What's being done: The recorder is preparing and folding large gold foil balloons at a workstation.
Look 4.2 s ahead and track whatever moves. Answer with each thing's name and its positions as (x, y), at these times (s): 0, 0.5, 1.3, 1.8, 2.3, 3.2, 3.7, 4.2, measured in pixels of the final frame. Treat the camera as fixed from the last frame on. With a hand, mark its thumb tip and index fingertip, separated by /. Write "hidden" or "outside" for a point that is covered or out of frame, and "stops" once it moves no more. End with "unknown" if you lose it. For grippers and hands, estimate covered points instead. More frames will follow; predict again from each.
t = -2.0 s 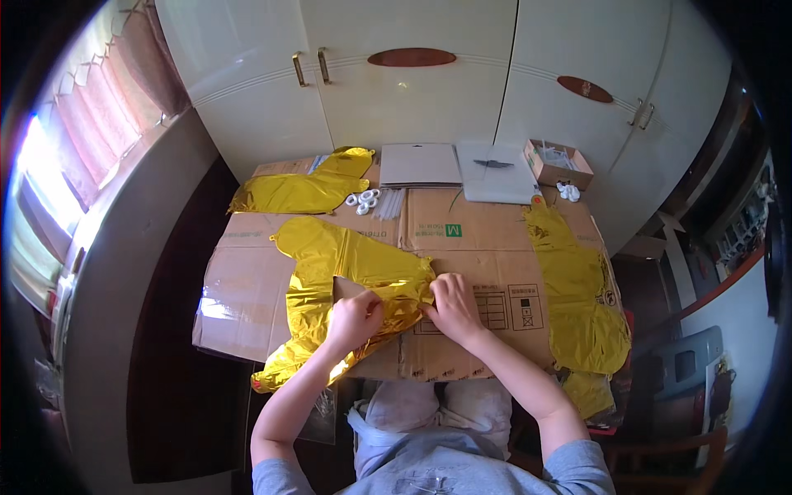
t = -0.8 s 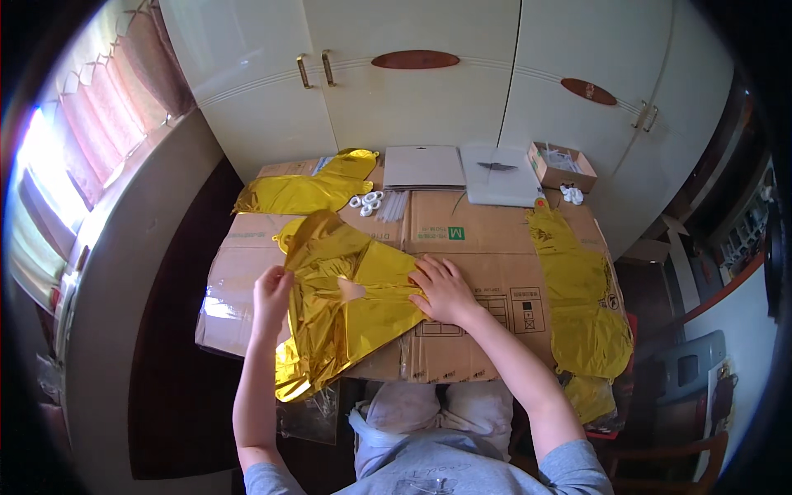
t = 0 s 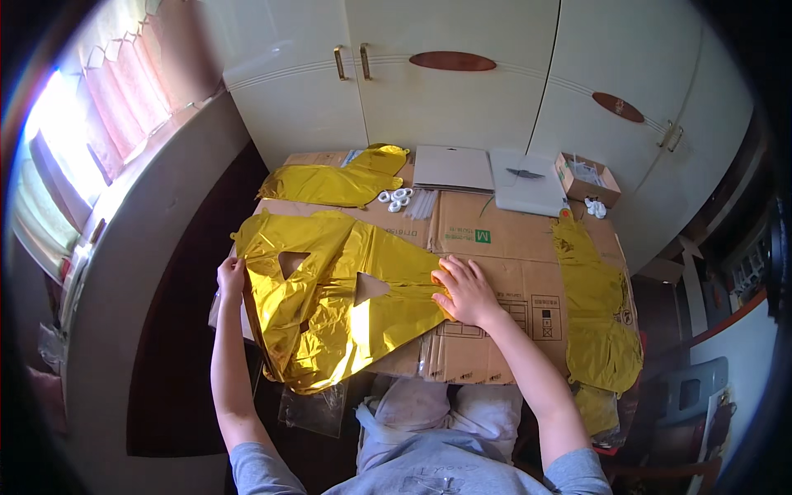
left hand: (240, 257)/(240, 262) (267, 257)/(252, 235) (411, 339)/(404, 329) (407, 326)/(399, 329) (412, 318)/(399, 320) (397, 306)/(388, 310) (369, 288)/(363, 290) (306, 262)/(300, 266)

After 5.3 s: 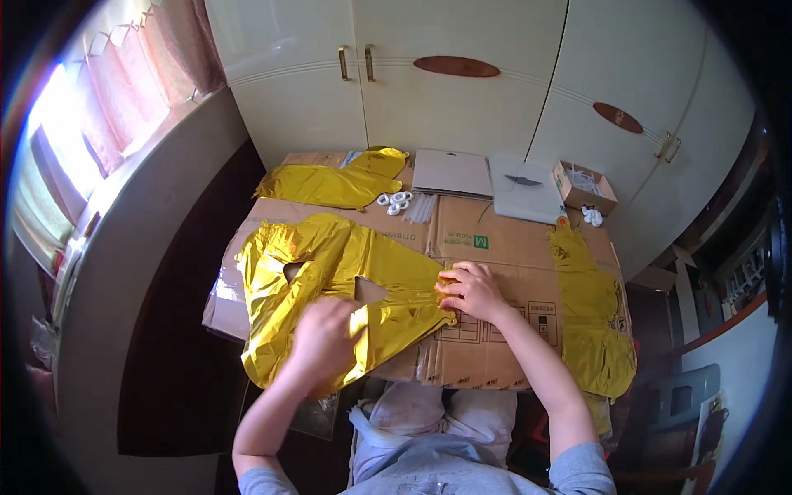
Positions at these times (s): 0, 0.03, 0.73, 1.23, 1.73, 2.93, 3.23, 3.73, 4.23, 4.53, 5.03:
left hand: (352, 319)/(344, 302) (379, 333)/(373, 316) (393, 302)/(384, 301) (322, 277)/(318, 279) (245, 272)/(247, 277) (430, 337)/(420, 320) (433, 335)/(419, 326) (424, 322)/(417, 323) (416, 312)/(412, 310) (409, 304)/(404, 303) (303, 277)/(301, 278)
right hand: (441, 306)/(441, 288) (440, 303)/(440, 288) (442, 302)/(453, 282) (445, 298)/(427, 289) (445, 298)/(435, 281) (436, 309)/(435, 292) (430, 294)/(435, 291) (452, 280)/(455, 276) (455, 300)/(458, 295) (451, 308)/(453, 302) (455, 310)/(448, 307)

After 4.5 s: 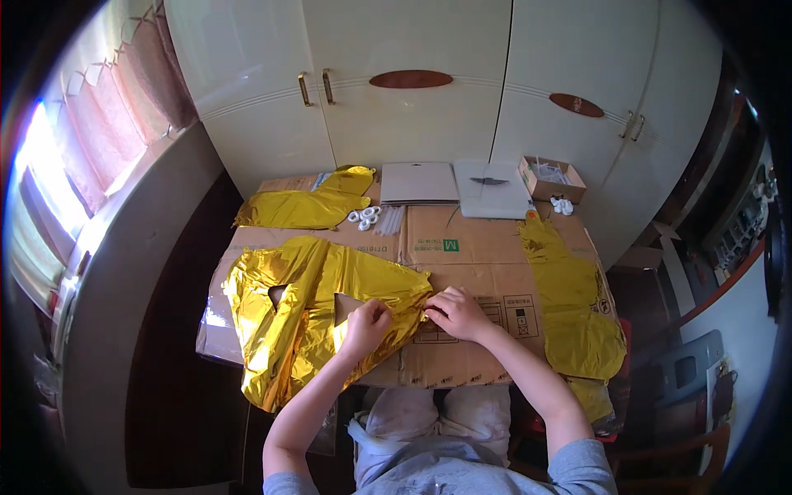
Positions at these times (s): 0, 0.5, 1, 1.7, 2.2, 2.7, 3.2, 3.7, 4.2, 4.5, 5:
left hand: (388, 313)/(384, 313) (286, 297)/(284, 297) (226, 298)/(223, 302) (416, 320)/(409, 310) (394, 303)/(388, 302) (264, 283)/(268, 287) (321, 296)/(306, 275) (258, 281)/(256, 284) (229, 286)/(226, 288) (243, 283)/(228, 269) (397, 349)/(388, 345)
right hand: (429, 312)/(430, 306) (434, 313)/(426, 312) (432, 311)/(427, 311) (425, 306)/(424, 305) (427, 319)/(429, 307) (424, 332)/(418, 310) (423, 333)/(417, 310) (423, 335)/(419, 311) (425, 334)/(421, 310) (419, 335)/(412, 320) (414, 327)/(421, 322)

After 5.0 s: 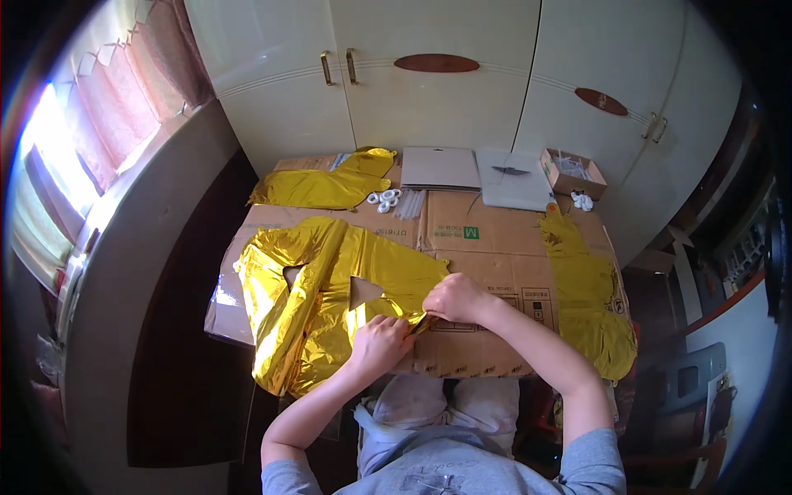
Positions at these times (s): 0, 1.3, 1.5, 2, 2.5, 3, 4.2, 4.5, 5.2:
left hand: (413, 336)/(403, 331) (341, 275)/(339, 277) (303, 255)/(304, 262) (241, 259)/(238, 262) (313, 288)/(305, 274) (426, 329)/(419, 318) (319, 262)/(322, 266) (259, 258)/(262, 260) (290, 270)/(271, 254)
right hand: (431, 314)/(437, 309) (438, 307)/(429, 282) (437, 303)/(431, 273) (437, 305)/(433, 271) (439, 313)/(437, 273) (439, 304)/(438, 297) (439, 311)/(436, 276) (439, 311)/(435, 277) (405, 271)/(403, 260)

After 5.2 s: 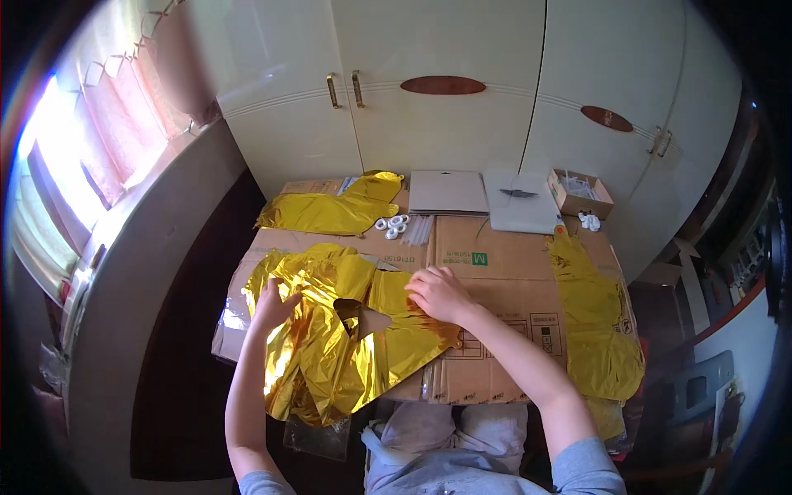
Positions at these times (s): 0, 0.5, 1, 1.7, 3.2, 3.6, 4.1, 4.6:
gold foil letter A balloon: hidden hidden hidden hidden (286, 293) (286, 293) (269, 294) (262, 294)
left hand: (298, 296)/(279, 279) (300, 301)/(278, 279) (341, 283)/(327, 253) (369, 269)/(358, 256) (362, 307)/(358, 304) (367, 303)/(358, 284) (342, 296)/(336, 278) (333, 292)/(329, 269)
right hand: (413, 298)/(411, 287) (391, 267)/(391, 268) (390, 260)/(392, 261) (400, 247)/(403, 245) (381, 270)/(385, 270) (360, 279)/(376, 281) (371, 279)/(379, 274) (373, 275)/(378, 273)

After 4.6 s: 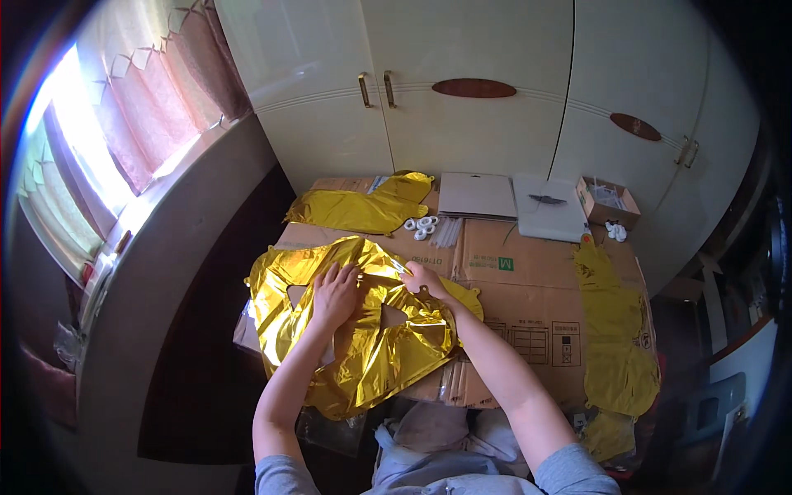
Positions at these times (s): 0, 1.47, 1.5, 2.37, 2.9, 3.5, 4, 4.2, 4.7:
gold foil letter A balloon stack: (381, 332) (441, 349) (441, 350) (466, 345) (467, 344) (468, 342) (466, 342) (468, 343) (478, 343)
gold foil letter A balloon: (287, 287) (320, 323) (317, 324) (254, 282) (312, 294) (313, 296) (312, 300) (313, 303) (325, 305)
left hand: (359, 289)/(355, 267) (285, 361)/(290, 368) (279, 360)/(283, 368) (279, 315)/(284, 306) (325, 363)/(350, 351) (302, 302)/(287, 304) (302, 270)/(301, 272) (331, 263)/(322, 260) (448, 306)/(454, 269)
right hand: (398, 274)/(404, 273) (454, 297)/(459, 294) (455, 297)/(460, 294) (483, 285)/(490, 289) (483, 286)/(489, 288) (483, 284)/(491, 290) (482, 287)/(488, 290) (484, 285)/(489, 289) (495, 285)/(484, 285)

